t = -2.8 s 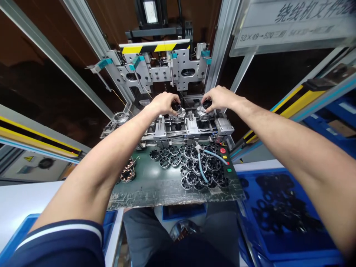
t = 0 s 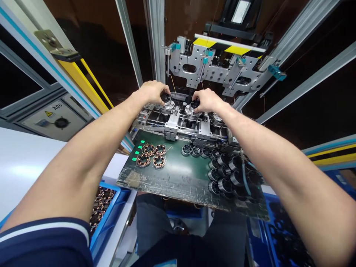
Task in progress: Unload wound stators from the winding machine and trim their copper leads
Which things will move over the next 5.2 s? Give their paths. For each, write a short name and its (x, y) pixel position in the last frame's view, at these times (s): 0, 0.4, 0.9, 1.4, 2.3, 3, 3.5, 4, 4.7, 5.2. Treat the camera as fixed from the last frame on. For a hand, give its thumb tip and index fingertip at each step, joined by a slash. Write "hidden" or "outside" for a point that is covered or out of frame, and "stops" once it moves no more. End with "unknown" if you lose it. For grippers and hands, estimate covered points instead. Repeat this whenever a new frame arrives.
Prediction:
black and silver unwound stator: (165, 96) (167, 98) (169, 106) (167, 107) stops
black and silver unwound stator: (195, 103) (194, 105) (190, 111) (194, 111) stops
left hand: (164, 107)/(168, 95) (165, 105)/(168, 95) (167, 119)/(170, 96) (161, 120)/(165, 100) (162, 173)/(155, 161) (172, 198)/(177, 189) (171, 194)/(178, 190) (176, 198)/(180, 193) stops
right hand: (195, 113)/(193, 102) (194, 112)/(192, 102) (188, 123)/(193, 105) (198, 118)/(200, 102) (286, 180)/(277, 168) (264, 205)/(261, 195) (254, 204)/(248, 197) (254, 203)/(251, 197) (254, 203)/(251, 195) (257, 202)/(254, 195)

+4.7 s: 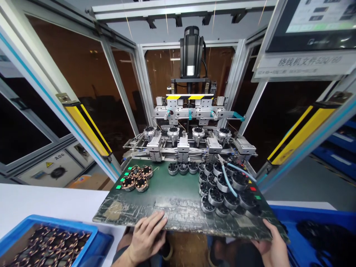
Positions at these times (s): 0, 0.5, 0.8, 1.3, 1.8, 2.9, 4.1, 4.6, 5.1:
left hand: (165, 229)/(166, 219) (165, 229)/(166, 219) (165, 229)/(166, 219) (165, 228)/(167, 219) (166, 228)/(167, 219) (164, 229)/(167, 219) (157, 227)/(159, 215) stops

